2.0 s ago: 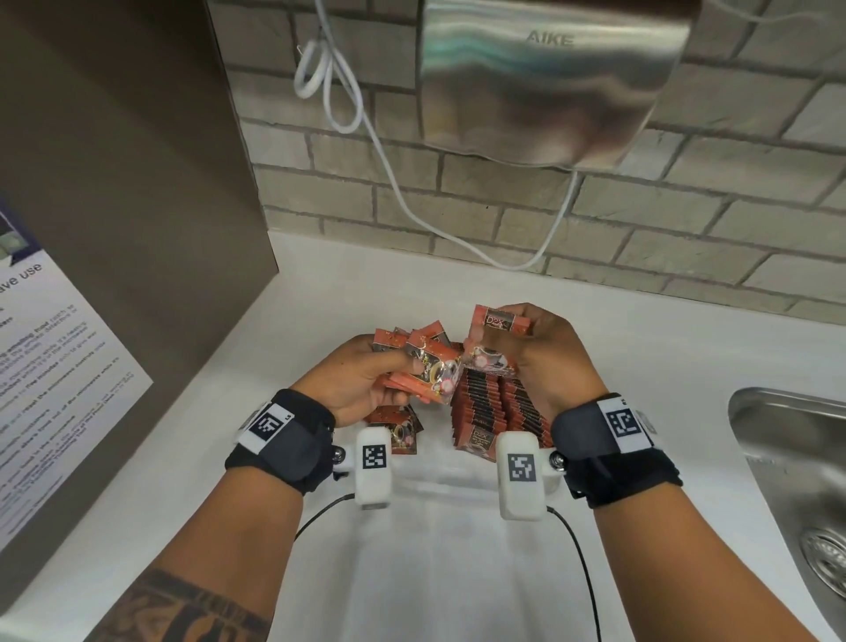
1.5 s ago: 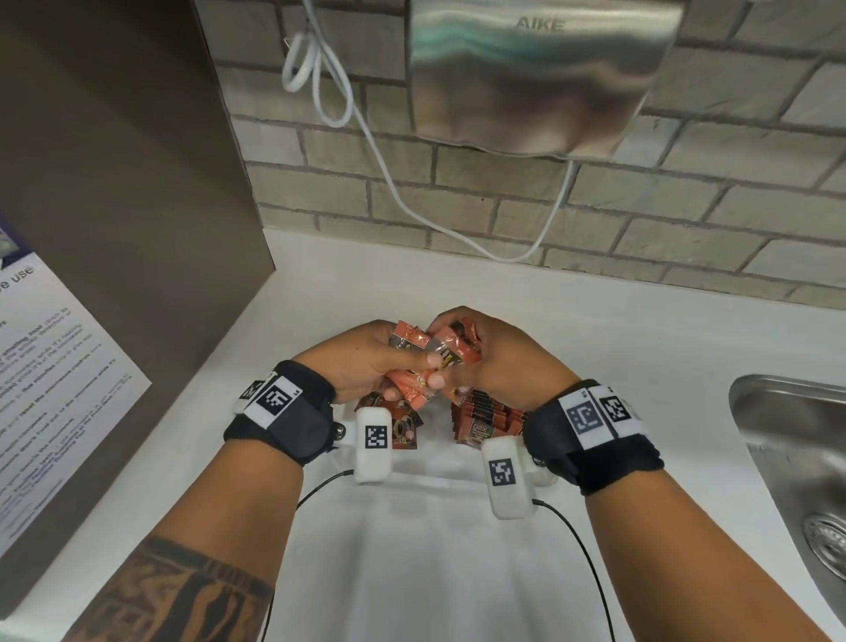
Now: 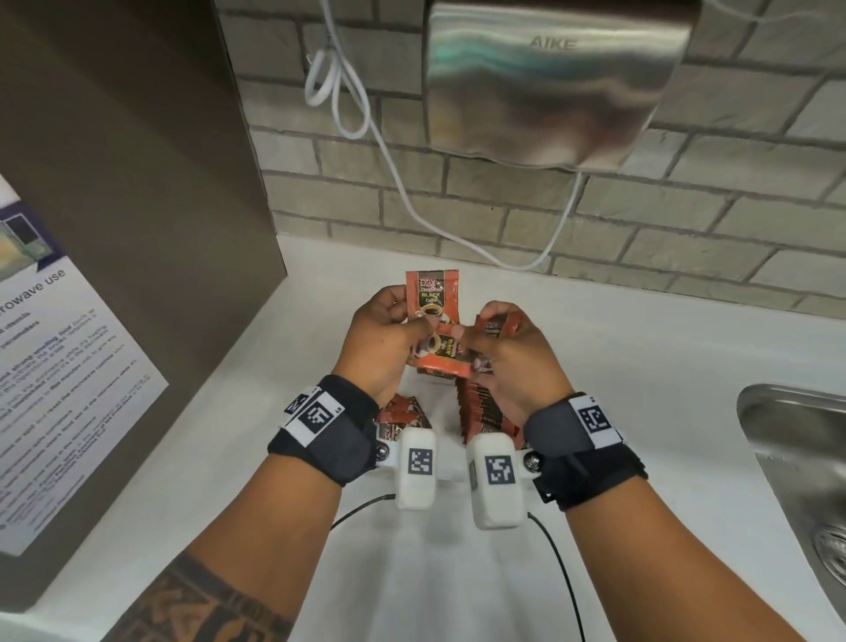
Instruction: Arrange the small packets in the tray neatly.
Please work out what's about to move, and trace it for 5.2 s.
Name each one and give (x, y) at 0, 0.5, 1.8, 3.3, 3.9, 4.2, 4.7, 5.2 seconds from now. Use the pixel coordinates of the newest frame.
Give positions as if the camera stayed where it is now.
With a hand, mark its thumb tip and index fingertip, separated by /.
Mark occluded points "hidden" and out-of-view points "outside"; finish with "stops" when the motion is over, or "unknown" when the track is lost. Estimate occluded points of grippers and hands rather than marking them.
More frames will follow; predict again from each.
bunch of orange coffee packets: (435, 322) (436, 315) (452, 348) (433, 320) hidden hidden hidden hidden
left hand: (433, 324)/(431, 299) (449, 329)/(439, 313) (458, 369)/(481, 314) (455, 331)/(457, 307) (411, 346)/(407, 344) (433, 390)/(422, 392) (441, 391)/(421, 394) (425, 387)/(418, 389)
right hand: (455, 330)/(480, 313) (475, 324)/(491, 295) (434, 333)/(431, 337) (459, 301)/(462, 299) (449, 334)/(447, 337) (452, 340)/(442, 346) (455, 347)/(442, 354) (458, 336)/(446, 341)

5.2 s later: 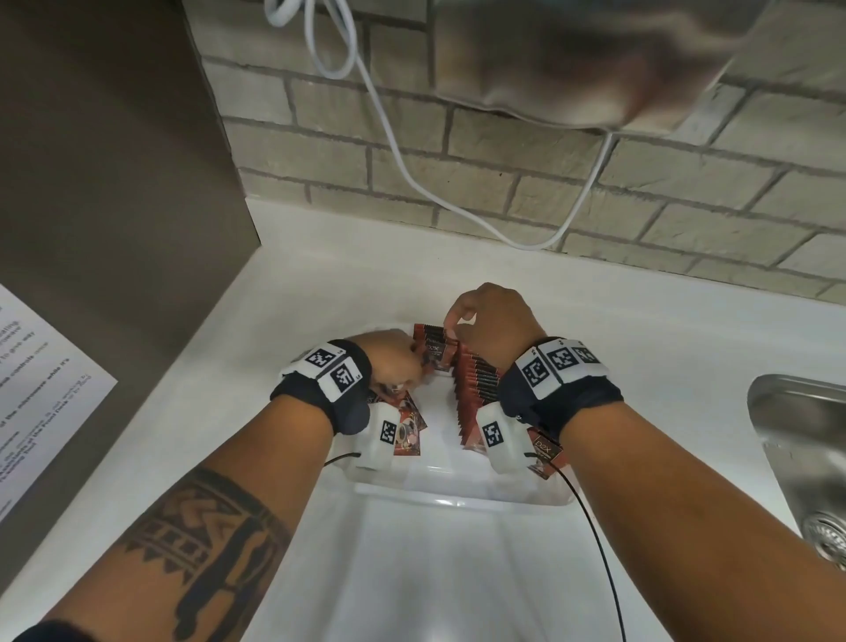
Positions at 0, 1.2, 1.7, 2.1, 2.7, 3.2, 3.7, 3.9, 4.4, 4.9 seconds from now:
bunch of orange coffee packets: hidden hidden hidden hidden hidden (399, 386) (429, 348) (426, 328) (389, 340) hidden
left hand: (420, 384)/(412, 386) (427, 398)/(412, 390) (426, 393)/(407, 393) (426, 397)/(411, 399) (423, 390)/(421, 386) (424, 385)/(423, 380) (441, 381)/(441, 372) (458, 353)/(457, 337) (419, 364)/(388, 371) (441, 395)/(420, 398)
right hand: (459, 328)/(445, 333) (456, 334)/(441, 344) (446, 339)/(441, 342) (455, 335)/(442, 341) (461, 338)/(446, 343) (471, 345)/(457, 353) (453, 342)/(451, 341) (443, 325)/(452, 321) (454, 325)/(448, 333) (448, 347)/(445, 355)

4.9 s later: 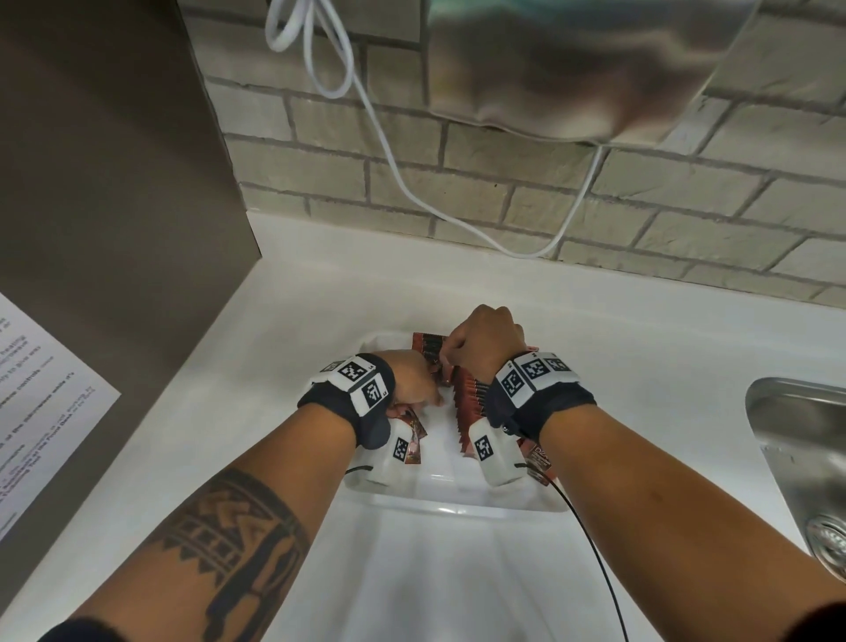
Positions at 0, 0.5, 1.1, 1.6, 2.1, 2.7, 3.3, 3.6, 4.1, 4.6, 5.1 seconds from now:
left hand: (440, 403)/(420, 406) (430, 402)/(417, 407) (445, 374)/(439, 358) (411, 389)/(382, 400) (435, 410)/(417, 419) (443, 404)/(415, 416) (417, 389)/(400, 399) (424, 390)/(402, 402) (433, 398)/(414, 413) (446, 402)/(431, 416) (430, 387)/(435, 378)
right hand: (447, 355)/(444, 363) (458, 341)/(441, 350) (441, 346)/(443, 340) (449, 336)/(445, 340) (443, 355)/(439, 371) (450, 350)/(437, 358) (464, 349)/(448, 354) (464, 348)/(451, 356) (455, 347)/(454, 343) (457, 347)/(454, 348) (446, 345)/(443, 347)

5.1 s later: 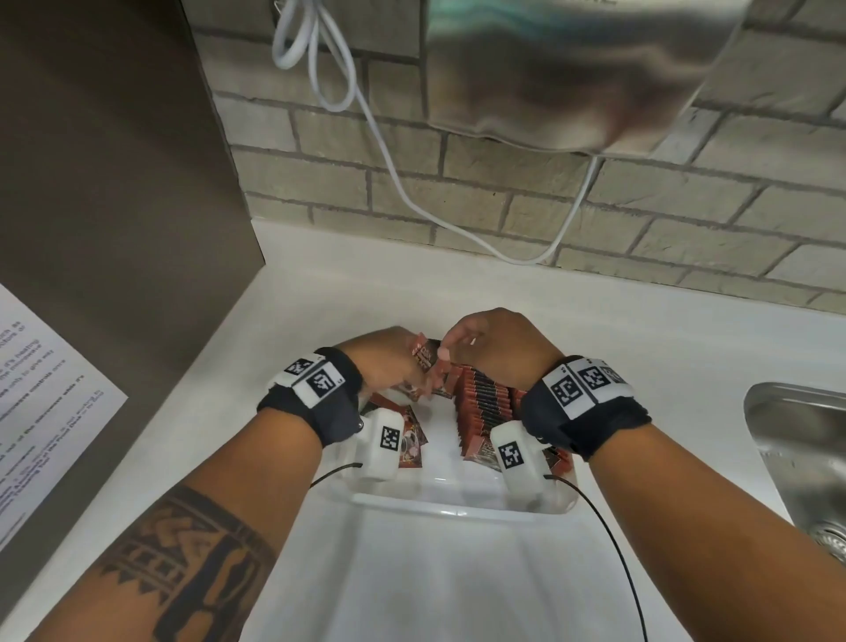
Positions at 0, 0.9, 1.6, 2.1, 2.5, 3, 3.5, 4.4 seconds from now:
small pile of orange coffee packets: (404, 433) (404, 433) (404, 433) (404, 433) (404, 433) (421, 465) (444, 431) (567, 468)
left hand: (430, 391)/(435, 382) (429, 409)/(426, 408) (429, 409)/(425, 411) (427, 403)/(416, 397) (394, 440)/(397, 398) (407, 452)/(394, 418) (423, 408)/(435, 394) (460, 379)/(465, 364)
right hand: (446, 350)/(443, 352) (456, 359)/(454, 367) (457, 362)/(447, 366) (465, 350)/(452, 359) (435, 483)/(440, 469) (400, 518)/(423, 469) (447, 422)/(457, 395) (499, 405)/(504, 399)

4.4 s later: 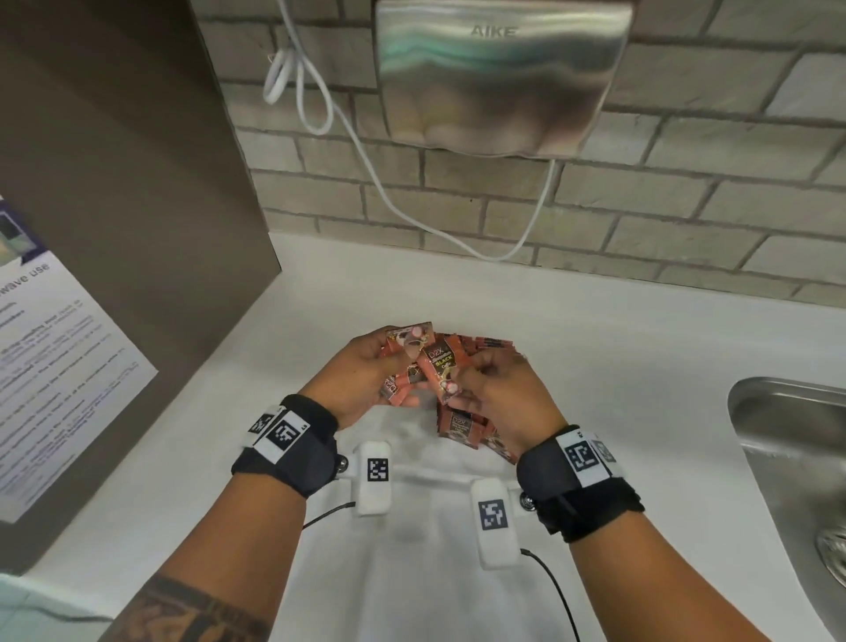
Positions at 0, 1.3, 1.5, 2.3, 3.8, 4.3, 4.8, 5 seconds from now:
small pile of orange coffee packets: (423, 365) (374, 347) (385, 357) (414, 367) (385, 326) (361, 405) (375, 403) (377, 403)
left hand: (418, 350)/(426, 340) (381, 316)/(392, 319) (400, 325)/(410, 329) (428, 385)/(459, 331) (411, 352)/(419, 331) (403, 396)/(404, 395) (416, 401)/(409, 403) (416, 401)/(410, 403)
right hand: (454, 374)/(461, 370) (415, 363)/(407, 353) (392, 343)/(399, 332) (411, 356)/(398, 350) (414, 310)/(412, 309) (420, 349)/(412, 355) (429, 352)/(415, 359) (428, 353)/(413, 358)

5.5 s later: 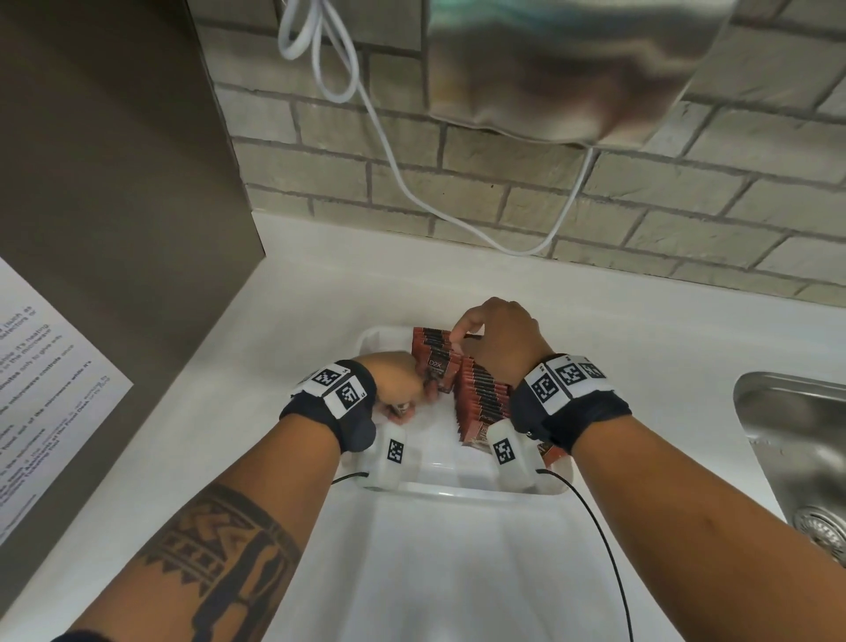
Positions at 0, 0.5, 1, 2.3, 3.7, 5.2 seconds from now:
small pile of orange coffee packets: (399, 409) (427, 344) hidden (426, 347) (440, 392) (443, 378)
left hand: (425, 404)/(430, 406) (445, 375)/(453, 345) (435, 393)/(420, 391) (441, 383)/(448, 366) (425, 388)/(414, 403) (429, 364)/(444, 387)
right hand: (459, 342)/(451, 344) (446, 332)/(447, 334) (449, 351)/(445, 361) (438, 344)/(442, 343) (452, 321)/(454, 325) (452, 351)/(449, 358)

